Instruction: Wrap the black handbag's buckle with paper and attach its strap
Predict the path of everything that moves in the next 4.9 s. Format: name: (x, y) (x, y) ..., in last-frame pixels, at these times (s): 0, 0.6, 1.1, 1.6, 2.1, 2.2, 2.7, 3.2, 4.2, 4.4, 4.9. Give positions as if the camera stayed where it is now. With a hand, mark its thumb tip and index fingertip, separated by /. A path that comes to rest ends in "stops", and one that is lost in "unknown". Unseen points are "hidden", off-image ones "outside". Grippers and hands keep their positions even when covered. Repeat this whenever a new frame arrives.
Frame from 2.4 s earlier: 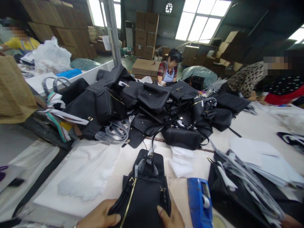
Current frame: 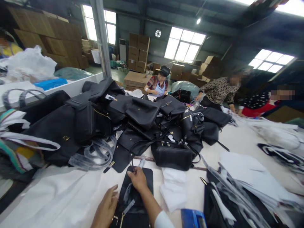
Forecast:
black handbag with gold zipper: (134, 208) (136, 198) (124, 221) (128, 227) (129, 212) stops
long black strap: hidden hidden (144, 183) (176, 165) (196, 155) (198, 154) (188, 151) (156, 171) (138, 177) (143, 185) (142, 184)
left hand: (120, 197)/(121, 188) (132, 165)/(129, 169) outside (135, 201)/(140, 179) (155, 192)/(161, 193) (162, 188)/(170, 187) (178, 158)/(190, 175) (148, 199)/(150, 193) (109, 167)/(113, 170) (85, 202)/(88, 207) outside
right hand: (129, 175)/(133, 171) (119, 209)/(119, 201) (130, 163)/(132, 163) (189, 132)/(181, 118) (267, 83)/(260, 71) (274, 76)/(266, 68) (205, 112)/(210, 88) (135, 152)/(134, 153) (136, 181)/(126, 182) (141, 191)/(131, 192) (131, 202)/(125, 196)

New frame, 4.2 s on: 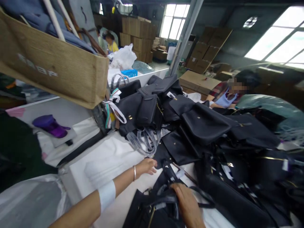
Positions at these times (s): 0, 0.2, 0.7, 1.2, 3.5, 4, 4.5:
long black strap: (178, 190) (176, 199) (178, 199) (169, 205) (174, 213) stops
left hand: (158, 163)/(158, 166) (133, 177)/(133, 182) (104, 186)/(106, 183) (98, 181)/(98, 171) (129, 227)/(139, 211) unknown
right hand: (181, 197)/(171, 189) (176, 207)/(166, 198) (167, 210)/(162, 199) (144, 218)/(140, 208) unknown

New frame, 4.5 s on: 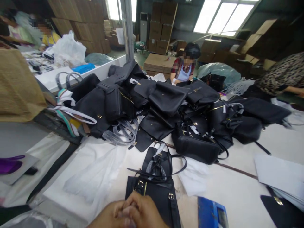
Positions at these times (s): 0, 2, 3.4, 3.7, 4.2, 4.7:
translucent white wrapping paper: hidden (139, 175) (127, 172) (130, 173) (133, 175) (136, 174)
right hand: (129, 210)/(126, 210) (201, 189)/(202, 203) (151, 171)/(150, 174) (152, 173)/(151, 177) (148, 172)/(146, 174) (155, 175)/(153, 176)

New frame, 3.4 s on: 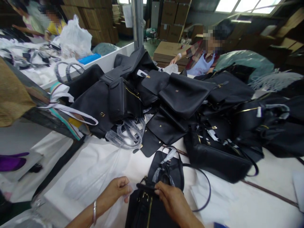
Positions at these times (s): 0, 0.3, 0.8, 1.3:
translucent white wrapping paper: (130, 188) (133, 190) (137, 194) (141, 193)
left hand: (133, 188)/(128, 192) (135, 192)/(131, 194) (139, 194)/(137, 199) (145, 191)/(140, 203)
right hand: (159, 191)/(158, 195) (161, 195)/(159, 200) (156, 193)/(153, 195) (164, 196)/(161, 197)

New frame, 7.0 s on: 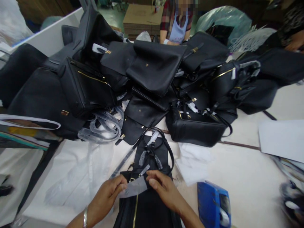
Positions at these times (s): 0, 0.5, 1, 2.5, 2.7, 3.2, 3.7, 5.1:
long black strap: (145, 133) (145, 133) (145, 133) (137, 139) (137, 139) (138, 139) (139, 137) (122, 222)
translucent white wrapping paper: (134, 187) (139, 185) (133, 183) (126, 163) (126, 160) (127, 152) (131, 149) outside
left hand: (127, 183)/(125, 191) (135, 187)/(131, 189) (130, 183)/(128, 189) (126, 163)/(125, 168) (127, 159)/(127, 164) (127, 150)/(128, 154) (130, 148)/(131, 151) outside
right hand: (150, 181)/(147, 177) (148, 180)/(146, 185) (157, 180)/(155, 180) (141, 161)/(142, 163) (145, 155)/(142, 157) (141, 146)/(139, 145) (139, 143)/(134, 140) outside/(123, 221)

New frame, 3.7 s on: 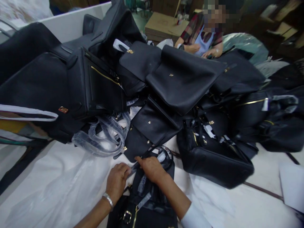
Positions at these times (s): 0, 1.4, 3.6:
long black strap: (145, 158) outside hidden
translucent white wrapping paper: (132, 171) outside hidden
left hand: (131, 170)/(131, 174) outside unknown
right hand: (143, 165)/(138, 160) outside unknown

